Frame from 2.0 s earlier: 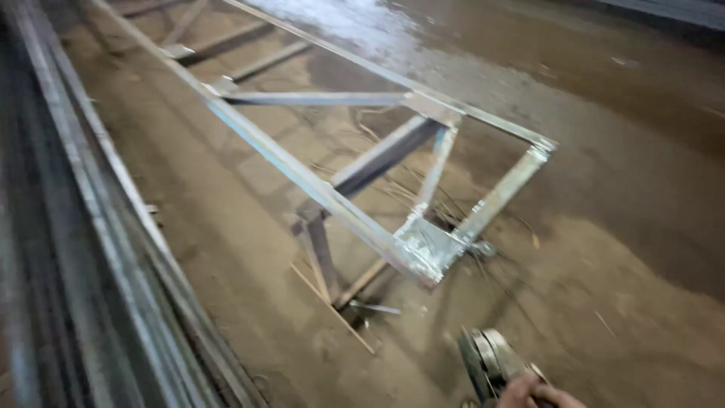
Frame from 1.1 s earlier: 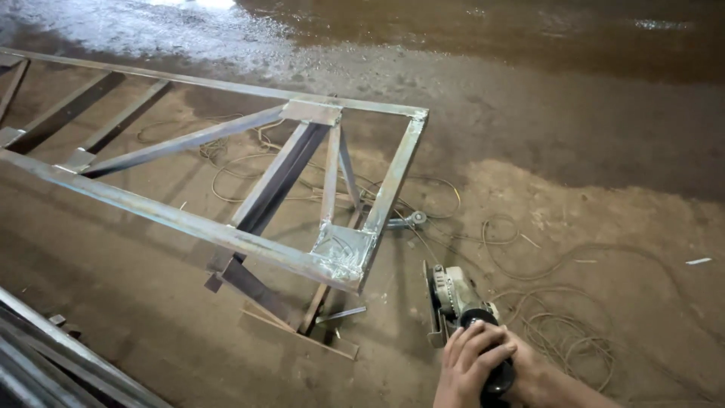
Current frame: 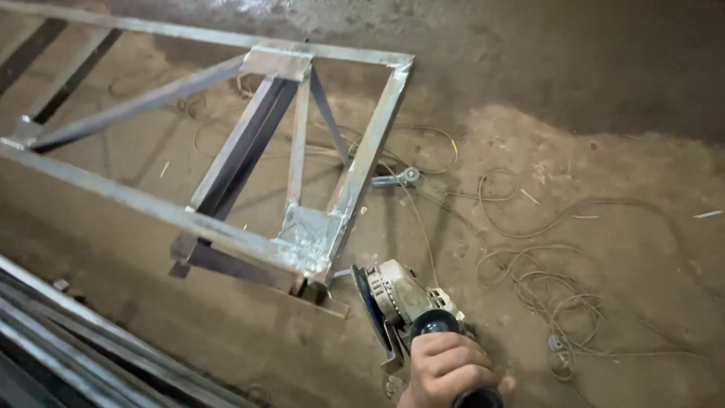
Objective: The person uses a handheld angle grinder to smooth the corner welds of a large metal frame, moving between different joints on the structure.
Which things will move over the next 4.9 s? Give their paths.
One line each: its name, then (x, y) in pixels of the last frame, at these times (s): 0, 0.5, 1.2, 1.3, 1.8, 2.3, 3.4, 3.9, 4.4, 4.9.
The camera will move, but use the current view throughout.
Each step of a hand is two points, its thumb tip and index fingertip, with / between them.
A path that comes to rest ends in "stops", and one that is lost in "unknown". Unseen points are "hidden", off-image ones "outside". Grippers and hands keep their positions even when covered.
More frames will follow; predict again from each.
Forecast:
large angle grinder with black side handle: (421, 320) (539, 215) outside outside outside (723, 257) (665, 242) (664, 230) (616, 199) (609, 109)
left hand: (513, 371)/(489, 376) outside outside outside outside outside outside/(717, 239) outside (697, 140)/(677, 153) (665, 140)/(675, 116)
right hand: (482, 347)/(470, 337) (528, 319)/(509, 306) (582, 331)/(549, 318) (591, 342)/(558, 327) (630, 377)/(589, 354) (619, 356)/(572, 335) (603, 332)/(561, 327) (616, 314)/(559, 311) (597, 271)/(540, 278) (553, 225)/(506, 236)

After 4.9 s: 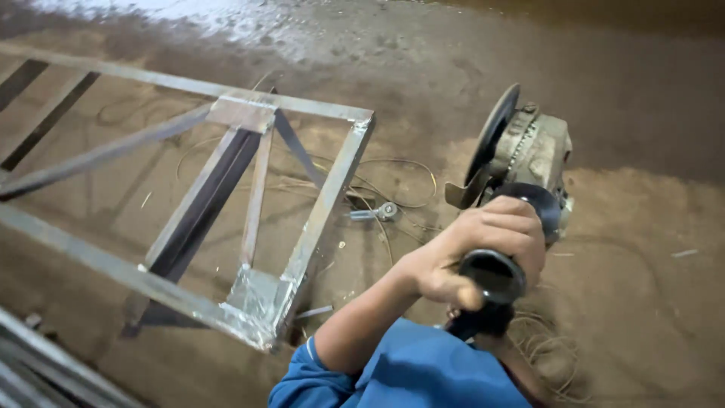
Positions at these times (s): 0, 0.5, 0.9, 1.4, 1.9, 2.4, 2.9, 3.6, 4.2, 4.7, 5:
large angle grinder with black side handle: (523, 210) (461, 195) (446, 166) (441, 173) (427, 189) (423, 192) (421, 188) (424, 182) (424, 185) (422, 184) (421, 190)
left hand: (495, 323)/(526, 277) (458, 153)/(461, 172) (421, 102)/(434, 122) (401, 115)/(416, 132) (380, 137)/(396, 150) (375, 141)/(389, 152) (381, 132)/(396, 144) (382, 125)/(396, 136) (381, 128)/(396, 137) (384, 125)/(397, 137) (377, 132)/(392, 141)
right hand: (496, 300)/(453, 306) (480, 255)/(444, 269) (480, 230)/(453, 251) (480, 225)/(460, 251) (466, 238)/(450, 261) (462, 236)/(446, 264) (459, 231)/(440, 256) (456, 226)/(440, 254) (455, 227)/(439, 255) (455, 228)/(438, 255) (454, 238)/(435, 261)

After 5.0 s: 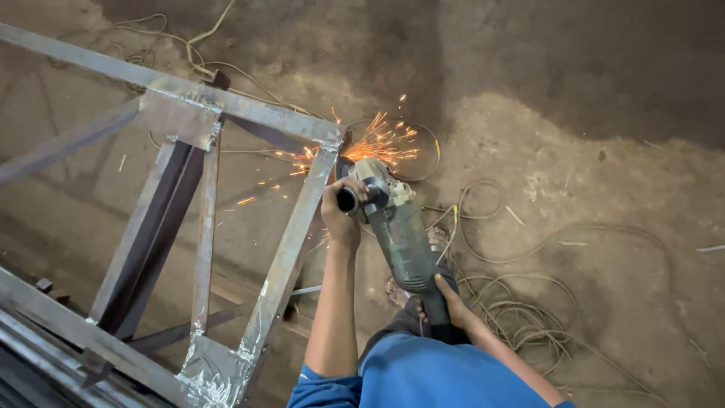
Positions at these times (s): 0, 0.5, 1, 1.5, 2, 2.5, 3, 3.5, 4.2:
large angle grinder with black side handle: (400, 236) (398, 232) (399, 229) (400, 228) (404, 222) (402, 224) (408, 222) (404, 211) (406, 207)
left hand: (335, 183)/(356, 196) (320, 185)/(344, 199) (326, 178)/(347, 193) (327, 177)/(347, 194) (327, 171)/(348, 188) (324, 172)/(347, 189) (329, 171)/(350, 187) (327, 160)/(349, 178) (328, 156)/(348, 171)
right hand: (440, 275)/(417, 299) (425, 287)/(415, 297) (424, 281)/(415, 293) (425, 279)/(416, 293) (423, 275)/(416, 287) (422, 276)/(413, 291) (426, 274)/(417, 288) (424, 267)/(416, 282) (425, 263)/(418, 277)

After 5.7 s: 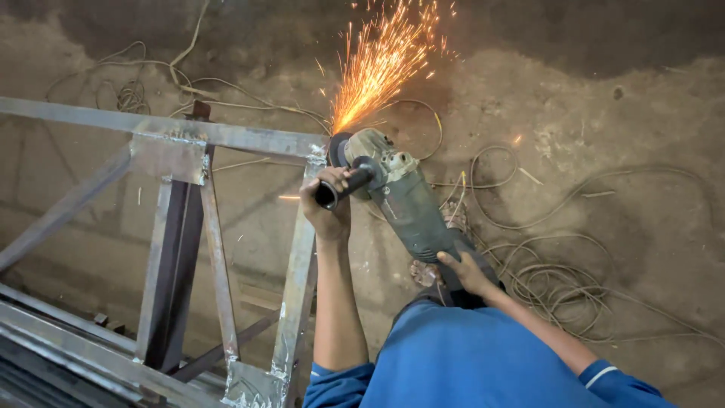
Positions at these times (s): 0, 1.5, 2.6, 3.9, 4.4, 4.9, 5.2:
large angle grinder with black side handle: (408, 206) (401, 230) (402, 221) (401, 220) stops
left hand: (311, 183)/(334, 189) (314, 212)/(331, 223) (317, 195)/(331, 206) (309, 202)/(325, 212) (316, 191)/(329, 202) (312, 196)/(325, 206) (317, 186)/(329, 195)
right hand: (442, 255)/(439, 265) (436, 277)/(431, 286) (437, 269)/(433, 286) (437, 270)/(433, 281) (435, 267)/(431, 278) stops

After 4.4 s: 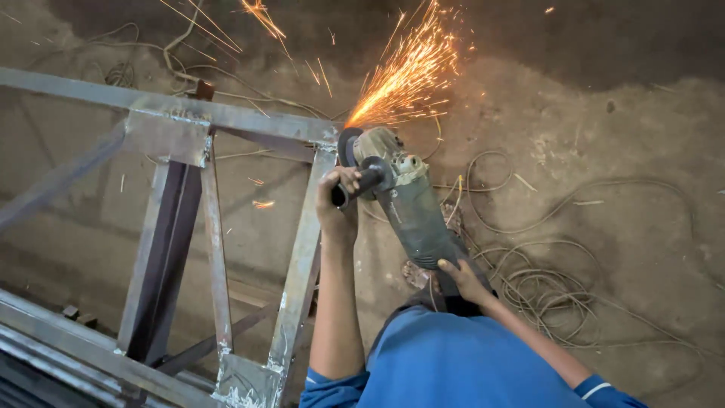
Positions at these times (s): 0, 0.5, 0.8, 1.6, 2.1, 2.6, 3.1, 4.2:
left hand: (332, 176)/(344, 188) (328, 180)/(341, 192) (332, 171)/(344, 181) (336, 166)/(350, 176) (340, 165)/(353, 175) (340, 163)/(352, 173) (338, 164)/(350, 172) (331, 187)/(345, 200)

